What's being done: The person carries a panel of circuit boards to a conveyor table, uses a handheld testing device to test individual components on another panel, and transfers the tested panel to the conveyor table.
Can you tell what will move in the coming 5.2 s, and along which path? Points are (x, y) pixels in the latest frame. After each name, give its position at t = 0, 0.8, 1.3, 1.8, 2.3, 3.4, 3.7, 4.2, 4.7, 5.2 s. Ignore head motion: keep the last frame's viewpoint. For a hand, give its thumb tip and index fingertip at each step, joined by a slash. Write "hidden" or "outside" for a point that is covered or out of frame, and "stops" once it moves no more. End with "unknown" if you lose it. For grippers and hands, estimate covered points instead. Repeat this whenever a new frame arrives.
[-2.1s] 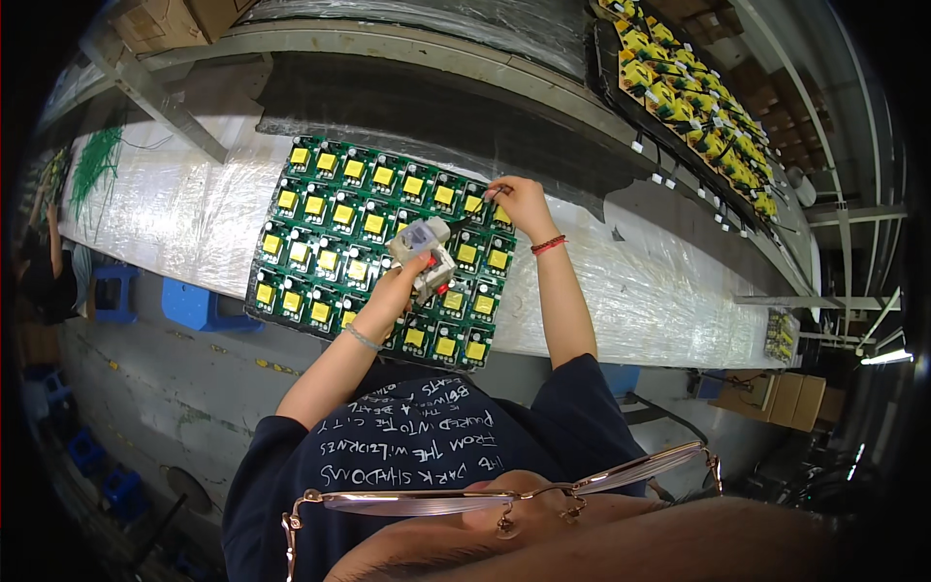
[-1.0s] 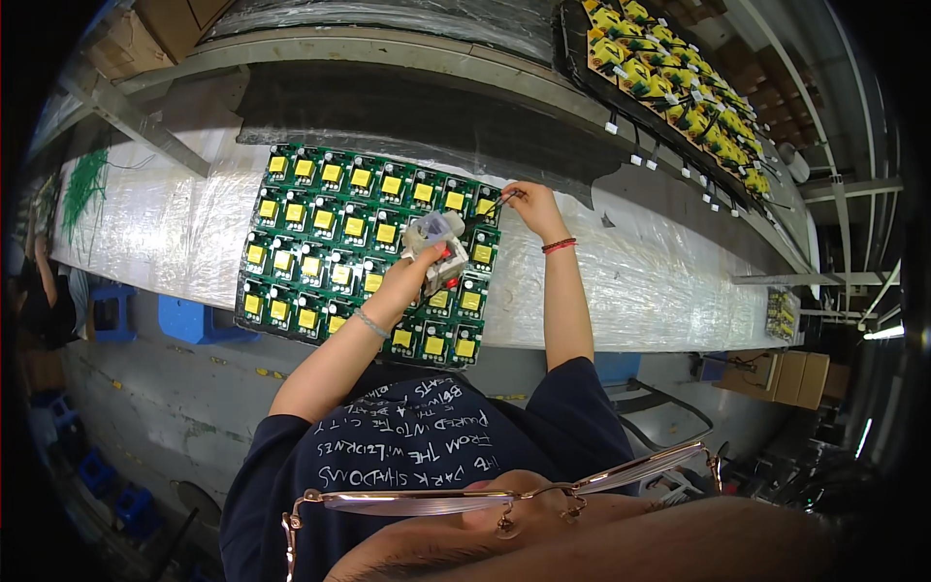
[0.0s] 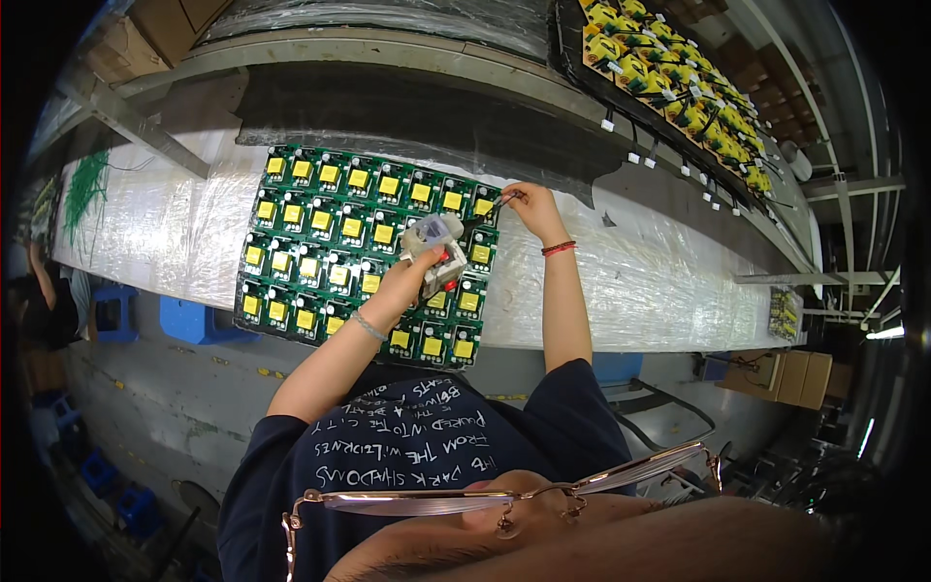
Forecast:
white handheld tester with red buttons: (435, 246) (431, 248) (424, 284) (421, 284) (421, 289) (418, 300) (403, 303) (384, 311) (379, 319) (347, 316)
thin black test probe lead: (503, 199) (501, 202) (501, 240) (499, 239) (497, 245) (495, 249) (481, 244) (461, 251) (455, 253) (422, 240)
left hand: (437, 248)/(440, 262) (432, 253)/(437, 271) (425, 284)/(428, 304) (423, 286)/(427, 304) (424, 290)/(428, 307) (419, 304)/(422, 318) (401, 310)/(407, 324) (380, 317)/(391, 332) (377, 325)/(387, 338) (345, 323)/(367, 335)
right hand: (508, 198)/(503, 194) (511, 206)/(506, 199) (509, 242)/(504, 235) (505, 244)/(503, 235) (505, 247)/(503, 239) (504, 249)/(500, 242) (485, 245)/(481, 238) (467, 252)/(464, 246) (462, 253)/(460, 245) (429, 243)/(426, 234)

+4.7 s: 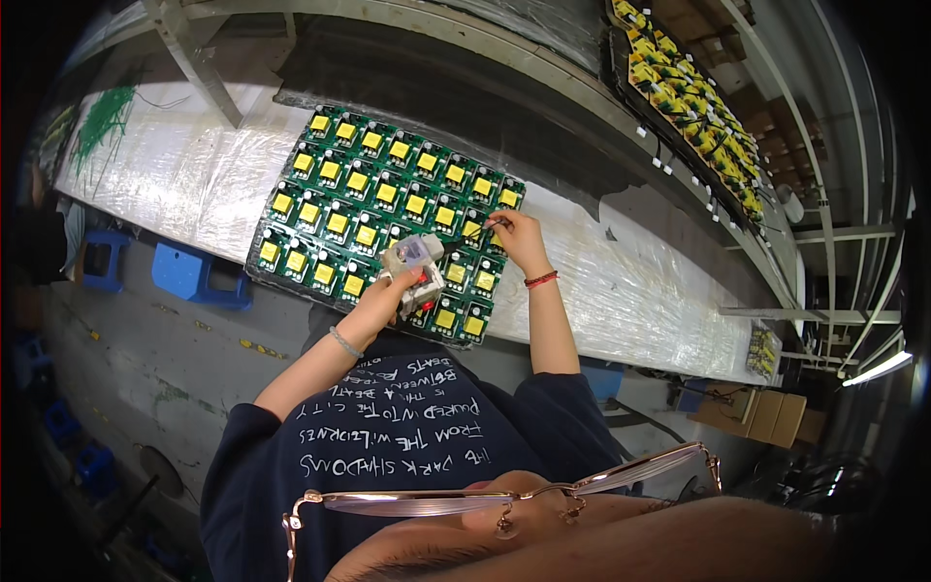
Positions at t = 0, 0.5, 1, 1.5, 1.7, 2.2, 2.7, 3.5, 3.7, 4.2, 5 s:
white handheld tester with red buttons: (413, 266) (385, 257) (385, 263) (385, 262) (380, 264) (360, 256) (353, 257) (326, 256) (324, 255) (323, 255) (292, 246)
thin black test probe lead: (487, 223) (459, 205) (461, 208) (458, 211) (454, 206) (432, 195) (425, 195) (396, 186) (394, 185) (391, 186) (361, 174)
left hand: (414, 269)/(414, 289) (385, 259)/(397, 281) (380, 259)/(397, 289) (379, 262)/(394, 291) (377, 264)/(391, 288) (355, 257)/(375, 283) (348, 258)/(368, 284) (320, 255)/(344, 279) (319, 255)/(342, 281) (315, 256)/(340, 281) (284, 246)/(311, 272)
right hand: (494, 224)/(492, 217) (466, 208)/(464, 201) (468, 212)/(467, 207) (464, 213)/(463, 208) (461, 207)/(460, 202) (435, 198)/(437, 193) (428, 200)/(432, 194) (400, 185)/(402, 181) (398, 186)/(402, 180) (393, 187)/(398, 180) (364, 173)/(366, 169)

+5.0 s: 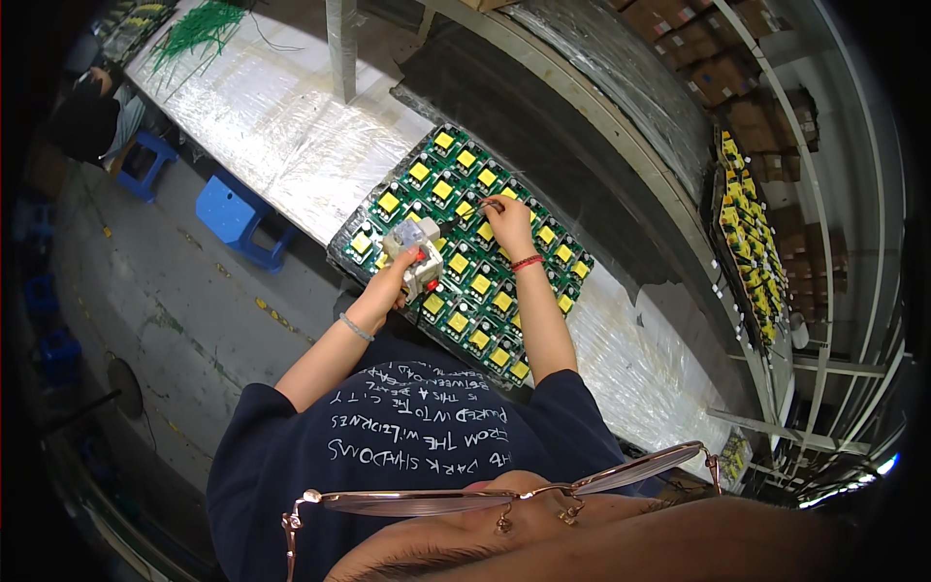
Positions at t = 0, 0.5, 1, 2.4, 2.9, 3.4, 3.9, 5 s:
white handheld tester with red buttons: (415, 249) (403, 235) (382, 219) (376, 216) (368, 215) (368, 214) (355, 207) (338, 207)
thin black test probe lead: (483, 205) (476, 198) (457, 178) (451, 178) (447, 173) (450, 182) (429, 160) (420, 156)
left hand: (413, 247)/(421, 277) (404, 233)/(408, 262) (382, 215)/(389, 243) (375, 210)/(384, 239) (365, 207)/(382, 237) (364, 206)/(381, 237) (351, 203)/(367, 231) (330, 204)/(348, 239)
right hand: (488, 206)/(488, 202) (480, 199)/(482, 196) (458, 175)/(461, 174) (453, 177)/(455, 174) (448, 170)/(453, 169) (453, 180)/(458, 177) (431, 158)/(433, 156) (423, 156)/(425, 153)

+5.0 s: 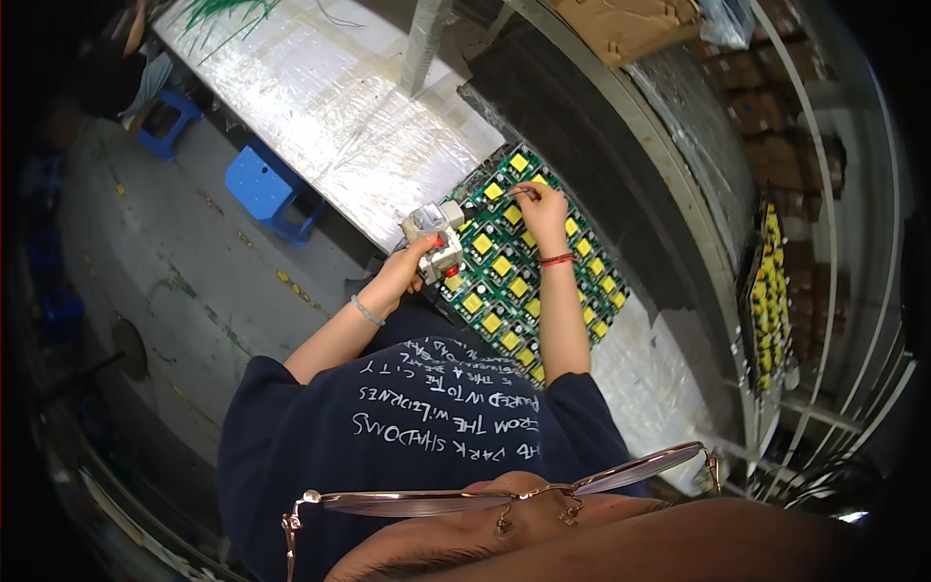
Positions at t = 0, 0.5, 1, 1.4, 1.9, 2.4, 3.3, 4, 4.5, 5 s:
white handheld tester with red buttons: (435, 236) (398, 230) (405, 229) (408, 227) (408, 227) (408, 228) (409, 228) (426, 240) stops
thin black test probe lead: (514, 192) (482, 203) (486, 199) (487, 201) (487, 201) (483, 204) (486, 203) (508, 226) stops
left hand: (431, 235)/(438, 266) (392, 227)/(399, 257) (397, 226)/(406, 247) (398, 226)/(406, 247) (399, 224)/(406, 244) (399, 224)/(407, 250) (399, 225)/(406, 253) (419, 240)/(423, 264) (418, 244)/(422, 266) (414, 247)/(419, 268)
right hand: (518, 194)/(518, 189) (483, 210)/(487, 206) (487, 209)/(492, 206) (484, 211)/(490, 208) (484, 210)/(490, 206) (481, 212)/(486, 208) (483, 214)/(489, 208) (507, 234)/(512, 228) stops

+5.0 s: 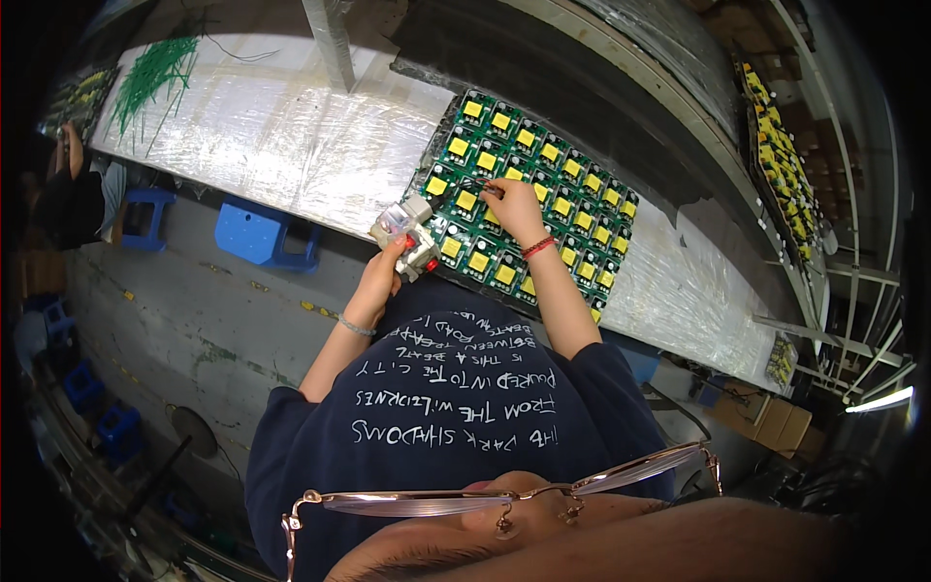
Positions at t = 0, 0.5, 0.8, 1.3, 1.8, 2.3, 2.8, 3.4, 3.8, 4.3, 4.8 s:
white handheld tester with red buttons: (406, 233) (446, 239) (453, 242) (445, 241) (449, 235) (480, 239) (480, 238) (480, 233) (496, 239) (507, 240) (516, 244)
thin black test probe lead: (483, 186) (529, 191) (525, 192) (518, 199) (530, 194) (551, 212) (551, 211) (549, 210) (577, 210) (575, 223) (594, 224)
left hand: (398, 238)/(413, 256) (440, 242)/(450, 264) (448, 244)/(457, 268) (443, 239)/(453, 261) (448, 235)/(456, 254) (481, 241)/(478, 262) (481, 238)/(479, 260) (480, 234)/(480, 256) (496, 240)/(491, 261) (509, 239)/(502, 261) (519, 247)/(511, 261)
right hand: (485, 192)/(490, 184) (535, 197)/(536, 190) (529, 198)/(530, 193) (522, 206)/(524, 198) (534, 201)/(537, 194) (555, 216)/(558, 210) (553, 218)/(556, 208) (550, 219)/(553, 214) (581, 217)/(581, 212) (576, 232)/(578, 225) (598, 232)/(599, 225)

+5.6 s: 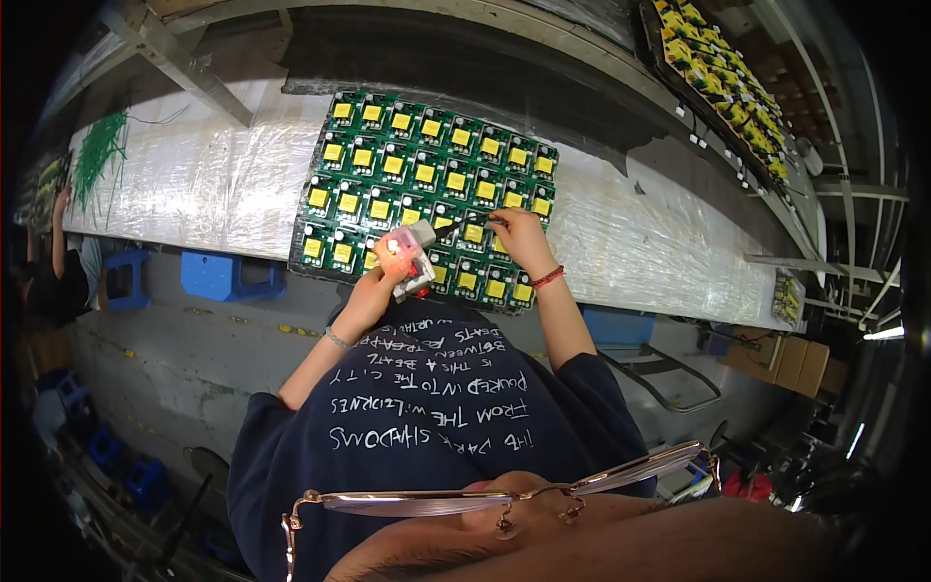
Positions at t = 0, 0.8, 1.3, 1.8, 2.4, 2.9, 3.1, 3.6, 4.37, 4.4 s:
white handheld tester with red buttons: (404, 256) (457, 279) (455, 283) (456, 283) (453, 277) (453, 279) (465, 280) (490, 277) (489, 288) (485, 290)
thin black test probe lead: (487, 218) (527, 234) (526, 238) (525, 235) (525, 233) (527, 236) (546, 239) (553, 248) (559, 260) (556, 259)
left hand: (405, 263)/(407, 276) (459, 289)/(453, 294) (458, 291)/(452, 299) (457, 287)/(456, 299) (458, 284)/(454, 291) (456, 287)/(452, 294) (469, 288)/(460, 294) (497, 286)/(485, 294) (495, 299)/(485, 302) (493, 301)/(482, 304)
right hand: (493, 225)/(495, 218) (532, 238)/(532, 230) (530, 242)/(531, 235) (529, 241)/(528, 232) (531, 239)/(531, 231) (533, 243)/(532, 234) (555, 243)/(553, 236) (562, 251)/(561, 242) (563, 261)/(563, 252) (562, 261)/(562, 252)

